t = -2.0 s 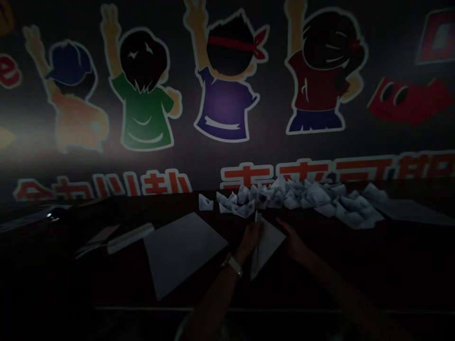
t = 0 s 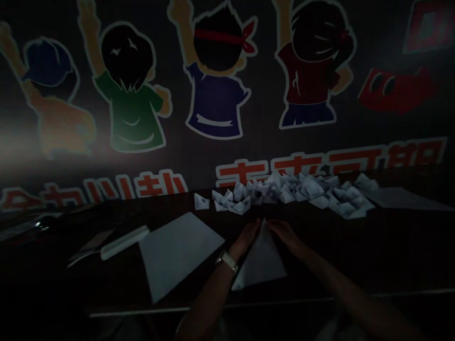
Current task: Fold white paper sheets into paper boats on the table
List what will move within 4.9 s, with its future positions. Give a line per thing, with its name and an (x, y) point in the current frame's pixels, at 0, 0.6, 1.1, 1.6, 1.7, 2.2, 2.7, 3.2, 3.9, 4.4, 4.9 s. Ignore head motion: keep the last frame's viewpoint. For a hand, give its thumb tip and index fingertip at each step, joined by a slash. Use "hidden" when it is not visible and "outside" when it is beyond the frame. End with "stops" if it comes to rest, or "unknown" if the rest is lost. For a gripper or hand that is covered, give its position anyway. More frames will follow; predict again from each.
folded white paper: (262, 260) (260, 257) (264, 263) (268, 270) (270, 271) (271, 269) (261, 236) (270, 230) (267, 231) (269, 225) (269, 223)
left hand: (263, 221)/(266, 232) (263, 221)/(261, 233) (263, 221)/(264, 230) (264, 223)/(264, 228) (264, 223)/(262, 226) (261, 221)/(260, 223) (238, 209)/(247, 213) (262, 221)/(265, 212) (262, 220)/(260, 210) (267, 229)/(260, 208) (258, 224)/(261, 214)
right hand: (267, 224)/(266, 227) (267, 223)/(265, 223) (266, 223)/(265, 228) (264, 228)/(263, 232) (264, 228)/(263, 232) (263, 228)/(262, 232) (266, 224)/(262, 223) (271, 223)/(268, 224) (262, 225)/(258, 218) (272, 224)/(267, 221) (281, 220)/(275, 214)

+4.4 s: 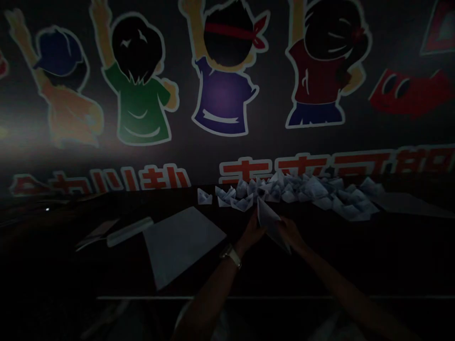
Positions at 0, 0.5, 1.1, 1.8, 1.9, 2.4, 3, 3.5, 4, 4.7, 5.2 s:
folded white paper: (272, 224) (272, 222) (265, 213) (260, 218) (260, 219) (261, 217) (265, 209) (269, 212) (268, 218) (268, 221) (270, 223)
left hand: (270, 227)/(264, 207) (261, 222)/(264, 212) (256, 215)/(256, 203) (251, 208)/(252, 210) (250, 209)/(251, 210) (249, 210)/(250, 220) (248, 206)/(255, 223) (256, 213)/(259, 218) (256, 214)/(256, 210) (258, 219)/(259, 212) (258, 219)/(259, 225)
right hand: (275, 222)/(270, 219) (284, 219)/(279, 213) (271, 217)/(265, 220) (265, 229)/(265, 236) (265, 231)/(265, 239) (265, 229)/(265, 236) (269, 219)/(267, 225) (276, 213)/(273, 215) (281, 213)/(279, 208) (280, 217)/(275, 211) (282, 219)/(281, 222)

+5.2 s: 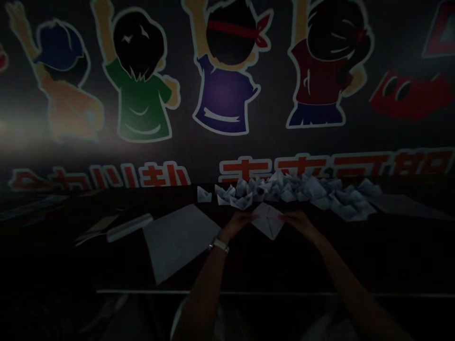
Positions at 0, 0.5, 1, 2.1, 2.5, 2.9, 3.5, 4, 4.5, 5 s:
folded white paper: (268, 221) (270, 217) (267, 218) (270, 228) (269, 228) (267, 228) (269, 229) (268, 227) (273, 236) (271, 223)
left hand: (256, 217)/(257, 223) (254, 212)/(258, 216) (253, 213)/(255, 213) (257, 231)/(263, 226) (263, 223)/(259, 232) (261, 220)/(257, 224) (261, 221)/(257, 220) (263, 216)/(261, 215) (270, 222)/(267, 222) (263, 211)/(264, 212)
right hand: (280, 217)/(279, 220) (284, 211)/(281, 212) (284, 214)/(281, 213) (279, 228)/(273, 223) (274, 222)/(273, 225) (275, 220)/(274, 221) (275, 221)/(276, 220) (272, 213)/(271, 212) (271, 218)/(271, 220) (276, 210)/(274, 212)

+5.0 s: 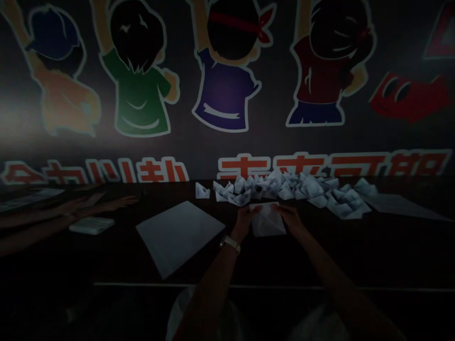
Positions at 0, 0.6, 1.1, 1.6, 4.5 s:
folded white paper: (268, 220) (267, 220) (259, 212) (256, 209) (261, 209)
left hand: (261, 208)/(261, 209) (256, 205)/(257, 206) (259, 207)/(258, 207) (253, 204)/(252, 205) (248, 203)/(251, 202)

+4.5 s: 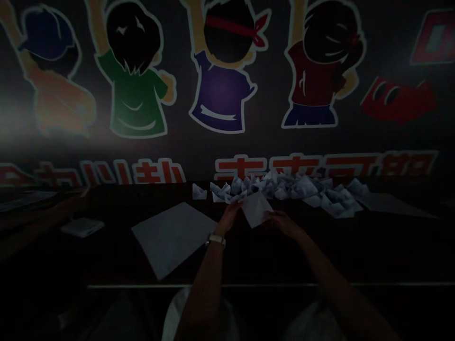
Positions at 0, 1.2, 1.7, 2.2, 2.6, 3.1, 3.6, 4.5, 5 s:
folded white paper: (257, 209) (253, 209) (262, 217) (263, 218) (269, 225) (271, 228) (256, 212) (250, 204) (258, 215)
left hand: (244, 203)/(246, 203) (251, 208)/(251, 209) (258, 212)/(258, 213) (259, 213)/(261, 216) (265, 219)/(268, 222) (267, 221)/(270, 224) (250, 208)/(253, 212) (255, 208)/(250, 201) (260, 214)/(261, 209)
right hand: (265, 213)/(262, 213) (267, 211)/(261, 214) (264, 212)/(260, 215) (263, 213)/(261, 214) (265, 210)/(261, 211) (269, 206)/(263, 211) (261, 214)/(258, 218) (258, 219)/(256, 217) (258, 218)/(260, 214)

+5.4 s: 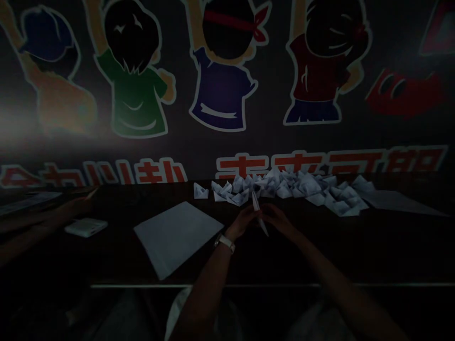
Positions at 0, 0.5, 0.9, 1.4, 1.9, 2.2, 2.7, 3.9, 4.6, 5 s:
right hand: (261, 215)/(260, 208) (261, 216)/(260, 208) (262, 214)/(260, 209) (270, 211)/(264, 205) (273, 210)/(269, 208) (269, 213)/(264, 206) (270, 209)/(267, 208) (264, 216)/(259, 216) (267, 211)/(264, 213) (265, 213)/(263, 214)

